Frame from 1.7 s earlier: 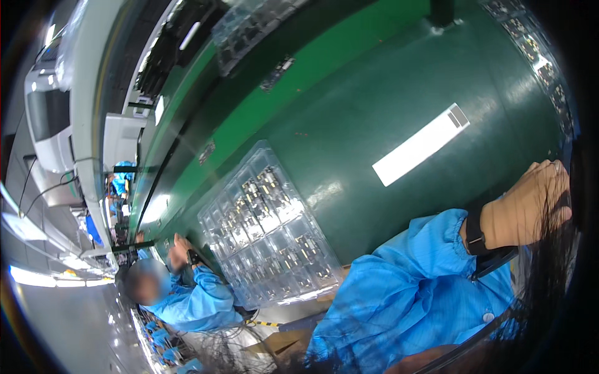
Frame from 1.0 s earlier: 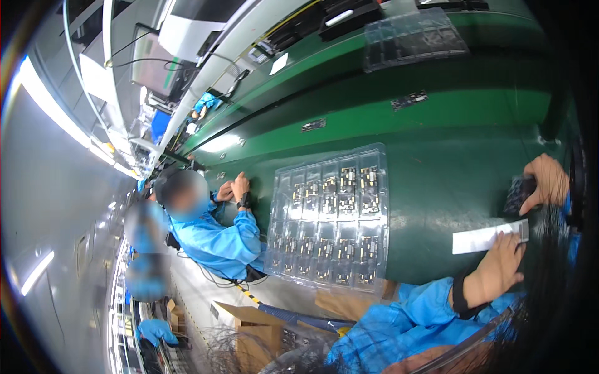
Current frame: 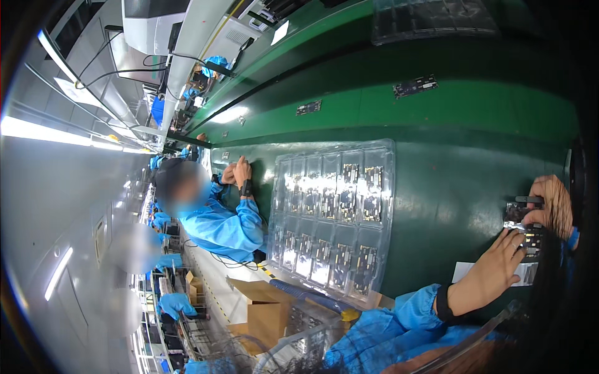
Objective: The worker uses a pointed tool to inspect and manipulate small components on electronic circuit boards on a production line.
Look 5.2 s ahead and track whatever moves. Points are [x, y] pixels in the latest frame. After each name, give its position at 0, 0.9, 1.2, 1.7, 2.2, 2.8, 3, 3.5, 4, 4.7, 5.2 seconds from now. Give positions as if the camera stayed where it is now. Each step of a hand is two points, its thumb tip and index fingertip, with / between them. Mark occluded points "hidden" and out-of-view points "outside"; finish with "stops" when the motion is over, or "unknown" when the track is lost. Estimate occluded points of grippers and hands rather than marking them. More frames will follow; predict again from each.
black tweezers: [529, 199] [568, 178] [552, 191] [547, 255] [544, 259] [540, 254] [561, 237] [557, 227] [555, 225] [538, 259] [554, 241]
black circuit board: [520, 209] [529, 195] stops
left hand: [511, 281]/[523, 249] [504, 304]/[519, 263] [504, 309]/[521, 270] [495, 337]/[520, 295] [493, 336]/[516, 294] [492, 338]/[516, 294] [497, 333]/[516, 293] [514, 312]/[531, 268] [514, 310]/[529, 265] [491, 338]/[514, 294] [499, 330]/[519, 287]
right hand: [529, 225]/[538, 206] [565, 191]/[560, 189] [549, 205]/[545, 203] [536, 269]/[538, 258] [533, 271]/[538, 260] [528, 274]/[533, 262] [546, 250]/[547, 245] [545, 238]/[546, 233] [543, 239]/[545, 237] [524, 275]/[531, 265] [539, 252]/[543, 247]

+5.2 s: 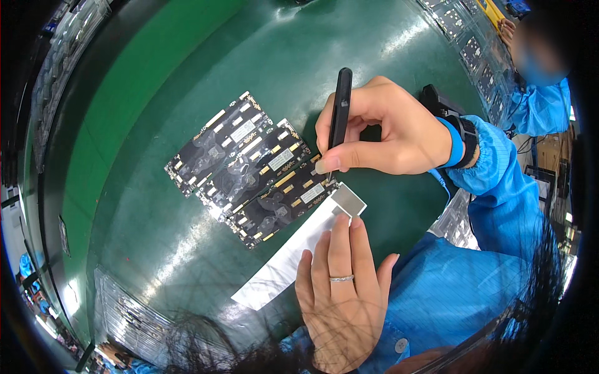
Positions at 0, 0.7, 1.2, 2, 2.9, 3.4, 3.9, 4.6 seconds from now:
black tweezers: [339, 119] [325, 120] [341, 155] [284, 122] [298, 142] [350, 163] [298, 74] [291, 81]
white sticker backing strip: [299, 250] [299, 249] [297, 252] [292, 246] [292, 244] [297, 251] [292, 245] [285, 243]
left hand: [391, 261]/[351, 221] [380, 241]/[337, 204] [379, 260]/[345, 219] [392, 260]/[354, 222] [357, 235]/[303, 196] [390, 266]/[351, 228] [389, 255]/[347, 217] [362, 211]/[307, 167]
right hand: [325, 168]/[326, 150] [317, 165]/[322, 149] [338, 201]/[332, 178] [273, 171]/[277, 156] [288, 185]/[283, 164] [342, 202]/[336, 185] [285, 119]/[286, 112] [284, 129]/[289, 114]

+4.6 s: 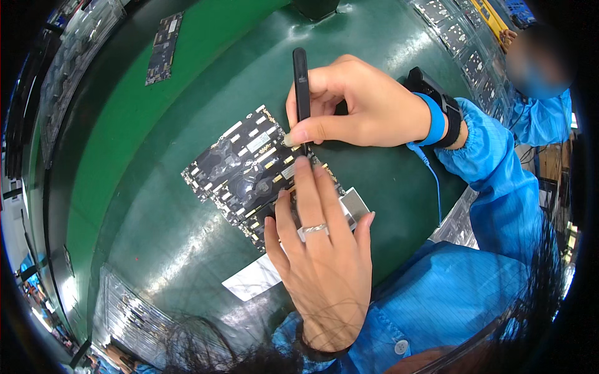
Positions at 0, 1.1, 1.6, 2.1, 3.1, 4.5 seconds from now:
black tweezers: [302, 96] [310, 72] [269, 84] [276, 84] [364, 170] [253, 107]
white sticker backing strip: [292, 248] [294, 249] [283, 249] [283, 249] [298, 238] [305, 252]
left hand: [366, 220]/[315, 176] [390, 266]/[351, 229] [358, 209]/[310, 169] [358, 200]/[308, 156] [387, 262]/[352, 223] [342, 217]/[291, 183]
right hand: [295, 141]/[300, 127] [299, 121]/[300, 115] [260, 124]/[271, 118] [278, 132]/[281, 117] [360, 205]/[360, 189] [244, 155]/[256, 141]

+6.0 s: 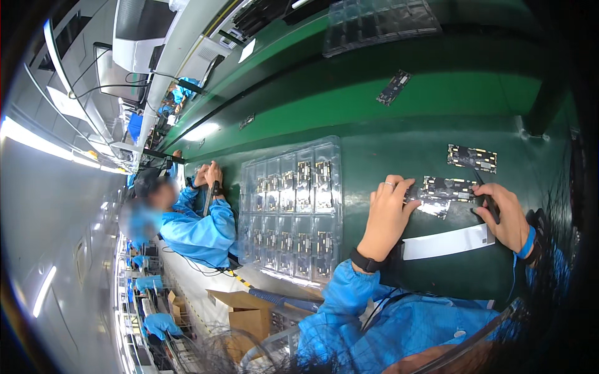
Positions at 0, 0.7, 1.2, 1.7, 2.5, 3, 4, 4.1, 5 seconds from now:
black tweezers: [488, 198] [483, 160] [488, 111] [449, 95] [518, 168] [507, 189] [496, 208] [500, 202] [502, 153]
white sticker backing strip: [448, 243] [448, 243] [448, 243] [448, 243] [448, 243] [441, 221] [443, 231] [443, 231] [453, 222]
black circuit board: [472, 158] [472, 158] [472, 158] [472, 158] [472, 158] [472, 158] [472, 158] [472, 158] [483, 183]
black circuit board: [449, 189] [444, 167] [454, 112] [422, 86] [424, 96] stops
black circuit board: [424, 203] [361, 198] [309, 111] stops
black circuit board: [393, 87] [393, 87] [393, 87] [373, 89] [464, 159] stops
left hand: [416, 205]/[414, 180] [360, 213]/[344, 191] [348, 95]/[332, 87] [382, 94]/[380, 93] [481, 239]/[486, 199] [478, 266]/[486, 225] [472, 294]/[481, 248] [474, 293]/[480, 248] [495, 246]/[494, 202]
right hand: [481, 211]/[480, 192] [459, 178]/[465, 161] [463, 113]/[468, 105] [435, 92]/[437, 88] [509, 173]/[504, 165] [499, 204]/[499, 193] [489, 223]/[491, 217] [493, 216]/[493, 209] [498, 168]/[496, 168]

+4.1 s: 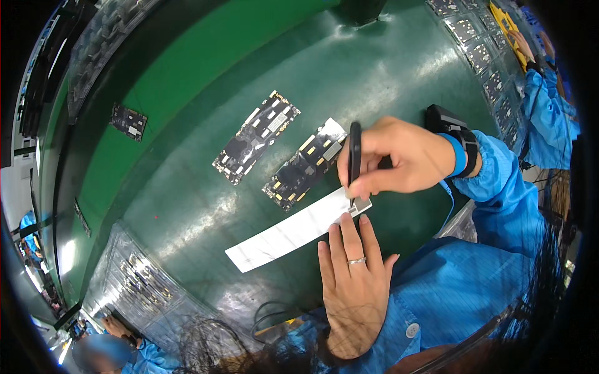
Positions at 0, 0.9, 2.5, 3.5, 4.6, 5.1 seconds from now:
black tweezers: [355, 159] [317, 84] [307, 88] [375, 189] [316, 103] [312, 108]
left hand: [391, 260]/[362, 220] [382, 200]/[344, 157] [380, 200]/[341, 156] [391, 275]/[357, 228] [385, 219]/[350, 176] [385, 222]/[350, 179]
right hand: [354, 191]/[348, 176] [319, 115]/[318, 112] [314, 121]/[318, 120] [369, 222]/[365, 205] [327, 140]/[327, 135] [331, 149]/[333, 140]

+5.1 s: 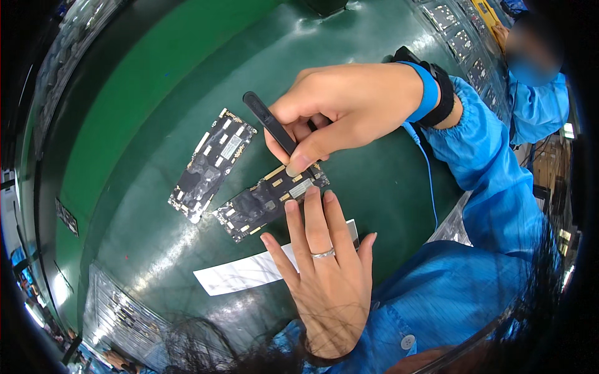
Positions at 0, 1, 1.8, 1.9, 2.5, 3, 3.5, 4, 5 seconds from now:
black tweezers: [271, 126] [270, 130] [270, 122] [269, 121] [261, 124] [258, 137] [329, 100] [374, 166] [358, 131]
left hand: [369, 239]/[325, 200] [374, 234]/[337, 193] [377, 233]/[337, 191] [377, 234]/[338, 192] [375, 235]/[337, 193] [375, 235]/[333, 190] [382, 237]/[346, 196] [377, 287]/[344, 240] [386, 279]/[359, 241]
right hand: [297, 177]/[300, 162] [299, 179]/[296, 166] [296, 174]/[292, 163] [295, 177]/[293, 165] [291, 175]/[294, 165] [293, 180]/[293, 168] [316, 145]/[302, 132] [358, 205]/[348, 186] [346, 172]/[335, 162]

